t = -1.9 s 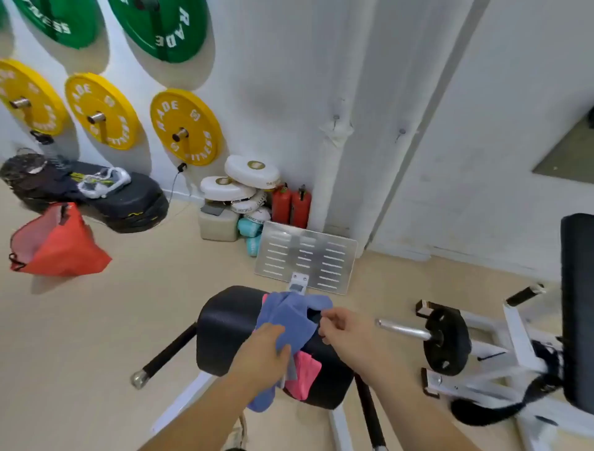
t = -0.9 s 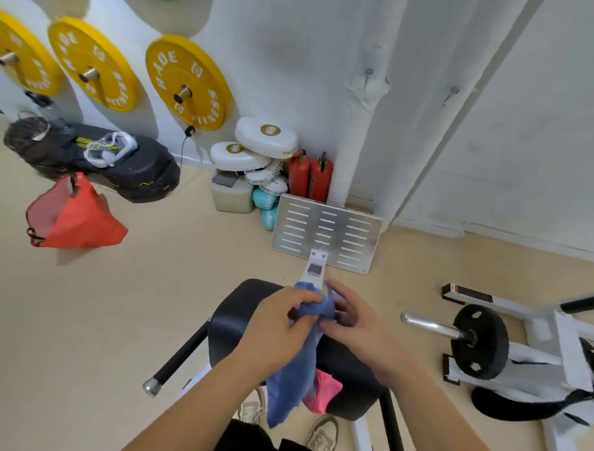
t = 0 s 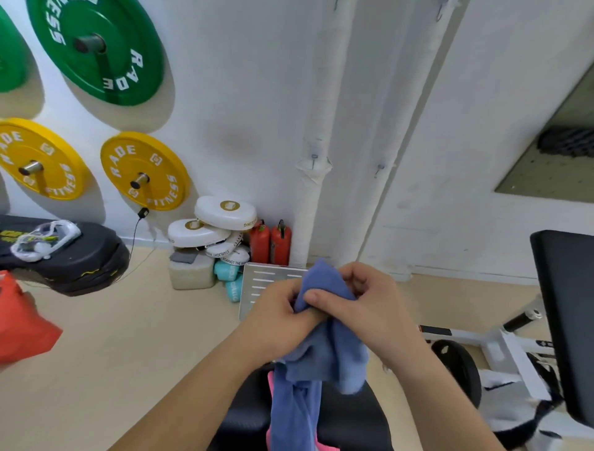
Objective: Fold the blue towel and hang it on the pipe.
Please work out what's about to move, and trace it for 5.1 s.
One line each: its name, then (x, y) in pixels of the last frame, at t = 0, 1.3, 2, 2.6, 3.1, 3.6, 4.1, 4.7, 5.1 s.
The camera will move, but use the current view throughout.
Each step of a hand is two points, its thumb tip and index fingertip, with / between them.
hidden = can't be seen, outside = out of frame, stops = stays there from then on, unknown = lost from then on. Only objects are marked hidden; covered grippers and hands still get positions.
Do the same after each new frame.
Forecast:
blue towel: (329, 330) (295, 320) outside outside (288, 408) (289, 406) (288, 410) (304, 389) (343, 383)
left hand: (323, 306)/(329, 306) (221, 296)/(218, 309) outside outside (228, 359)/(232, 357) (237, 362)/(237, 364) (243, 369)/(249, 366) (246, 345)/(247, 351) (266, 349)/(260, 355)
right hand: (307, 295)/(324, 287) (367, 320)/(355, 313) outside outside (347, 361)/(342, 369) (330, 364)/(331, 372) (326, 364)/(327, 365) (356, 356)/(362, 358) (419, 366)/(416, 335)

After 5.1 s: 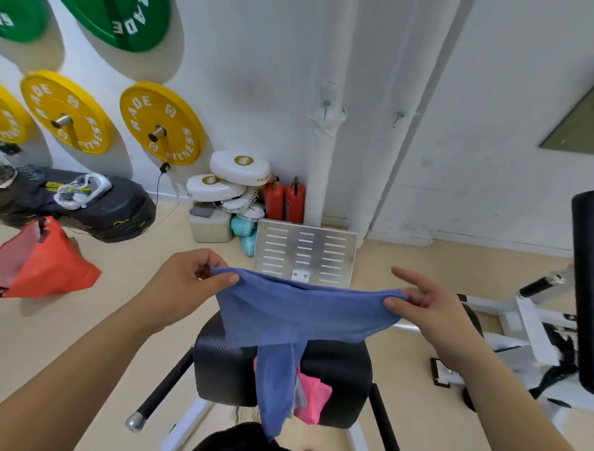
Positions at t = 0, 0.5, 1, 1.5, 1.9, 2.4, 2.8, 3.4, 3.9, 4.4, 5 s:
blue towel: (304, 311) (320, 317) (298, 282) (280, 338) (282, 369) (286, 344) (286, 347) (284, 343) (207, 338) (225, 340) (219, 344)
left hand: (233, 274)/(226, 279) (239, 274)/(233, 272) (230, 243)/(222, 247) (212, 354)/(221, 354) (209, 377)/(210, 386) (231, 310)/(234, 313) (241, 317)/(245, 313) (232, 324)/(226, 324) (164, 305)/(159, 310) (228, 326)/(228, 319) (201, 336)/(195, 325)
right hand: (385, 302)/(387, 274) (413, 285)/(415, 292) (381, 256)/(387, 257) (353, 369)/(356, 366) (349, 380)/(353, 383) (341, 329)/(342, 330) (338, 334)/(338, 335) (339, 341)/(342, 340) (261, 327)/(265, 328) (261, 335)/(251, 330) (227, 349)/(236, 326)

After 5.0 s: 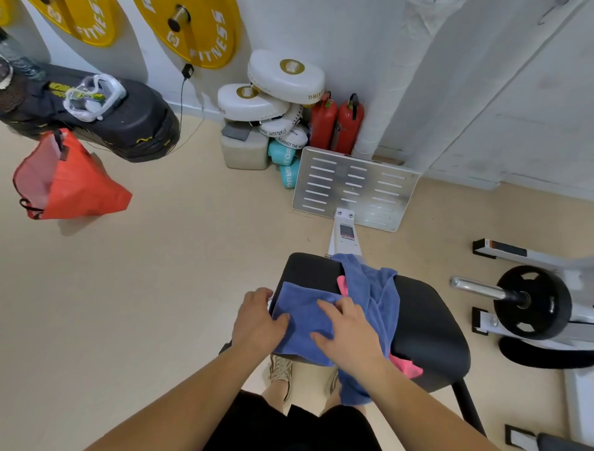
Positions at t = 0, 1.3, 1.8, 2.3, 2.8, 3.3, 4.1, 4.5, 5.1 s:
blue towel: (304, 321) (321, 315) (325, 325) (163, 308) outside outside outside hidden hidden
left hand: (284, 310)/(274, 296) (323, 324)/(303, 313) (313, 341)/(315, 319) (150, 322)/(137, 287) outside outside outside unknown
right hand: (315, 328)/(320, 299) (337, 304)/(341, 294) (346, 337)/(331, 287) (192, 304)/(216, 268) outside outside unknown

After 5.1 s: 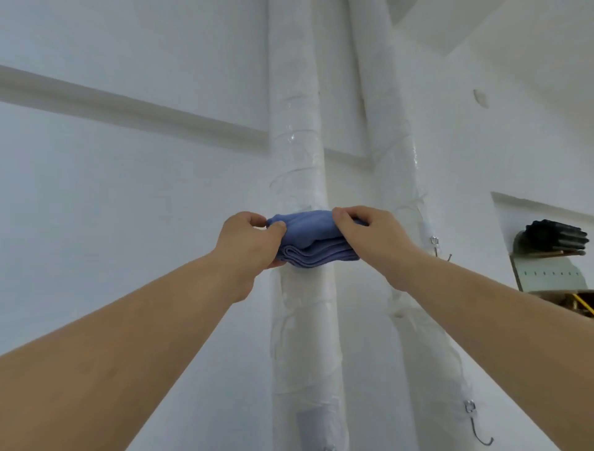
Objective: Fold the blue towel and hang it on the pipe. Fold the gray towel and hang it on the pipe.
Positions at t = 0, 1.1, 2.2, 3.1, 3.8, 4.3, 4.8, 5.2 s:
blue towel: (314, 238) (328, 266) (305, 262) hidden hidden hidden hidden hidden
left hand: (281, 225)/(269, 224) (307, 246)/(326, 237) (276, 258)/(276, 226) unknown
right hand: (338, 214)/(331, 218) (336, 239)/(345, 256) (338, 226)/(328, 212) unknown

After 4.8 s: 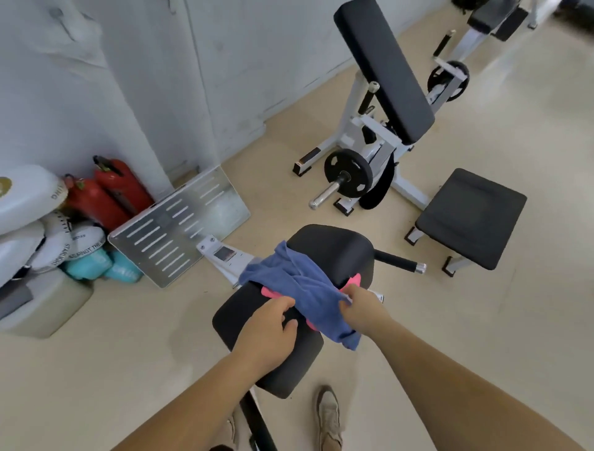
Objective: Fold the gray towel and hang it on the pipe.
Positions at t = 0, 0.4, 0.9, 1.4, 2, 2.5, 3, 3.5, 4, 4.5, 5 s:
blue towel: (304, 288) (304, 288) (308, 294) (310, 303) (296, 287) (315, 244) (267, 175) (317, 288) (340, 315) (315, 298) (304, 298)
left hand: (294, 317)/(294, 299) (328, 353)/(319, 332) (339, 376)/(327, 357) (377, 382)/(358, 381) (368, 327)/(372, 346) (372, 290)/(364, 296) (277, 219)/(278, 182) (356, 394)/(366, 385) (373, 392)/(396, 425) (300, 344)/(317, 350) (225, 296)/(236, 303)
right hand: (342, 301)/(345, 298) (364, 299)/(356, 306) (361, 316)/(370, 325) (355, 312)/(359, 327) (369, 332)/(324, 318) (404, 168)/(409, 180) (477, 13)/(484, 26) (439, 234)/(445, 250) (431, 260)/(428, 276) (370, 225)/(370, 237) (300, 217)/(309, 224)

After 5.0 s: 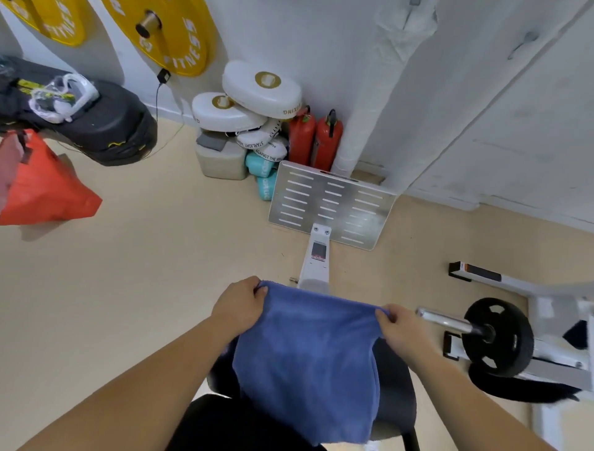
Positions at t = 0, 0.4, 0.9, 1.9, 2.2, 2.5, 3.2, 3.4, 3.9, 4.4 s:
blue towel: (311, 358) (307, 361) (309, 366) outside (327, 384) (298, 393) (303, 438) (308, 412) (303, 383) (302, 386)
left hand: (258, 288)/(256, 302) (265, 295)/(270, 289) (269, 302)/(272, 302) (217, 401)/(216, 406) (202, 359)/(205, 368) (208, 400)/(221, 407) (210, 432)/(221, 440) (232, 370)/(240, 369) (243, 343)/(249, 325) (241, 355)/(235, 356)
right hand: (382, 314)/(381, 328) (363, 312)/(361, 319) (369, 332)/(365, 336) (492, 408)/(487, 421) (475, 393)/(472, 397) (394, 444)/(382, 440) outside (389, 412)/(383, 411) (375, 369)/(368, 367) (365, 375)/(365, 376)

